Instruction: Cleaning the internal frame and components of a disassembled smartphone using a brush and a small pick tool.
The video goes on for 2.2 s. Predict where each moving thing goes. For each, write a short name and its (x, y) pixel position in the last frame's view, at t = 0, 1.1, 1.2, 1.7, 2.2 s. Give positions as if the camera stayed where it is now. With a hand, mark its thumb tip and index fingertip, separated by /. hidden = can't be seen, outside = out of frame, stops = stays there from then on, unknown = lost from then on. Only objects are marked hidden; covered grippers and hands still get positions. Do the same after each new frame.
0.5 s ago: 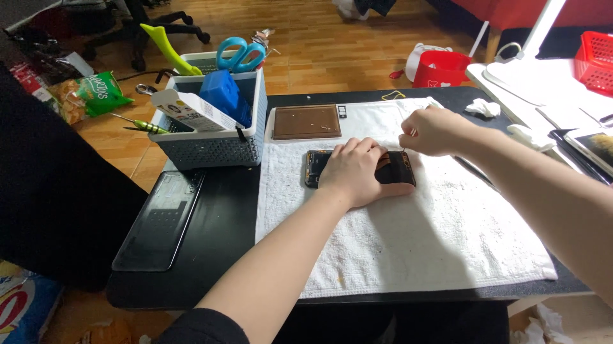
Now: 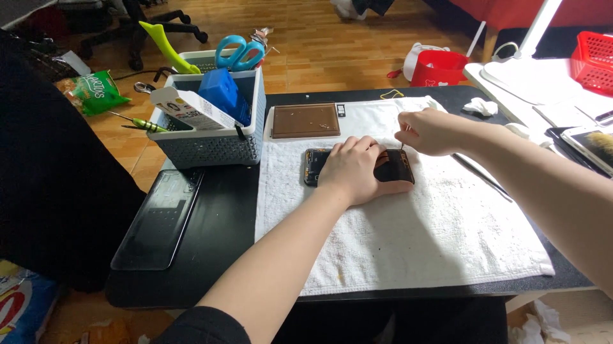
right hand: (396, 135)/(405, 137) (399, 138)/(409, 138) (395, 137)/(412, 140) (388, 140)/(408, 136) (387, 145)/(406, 142)

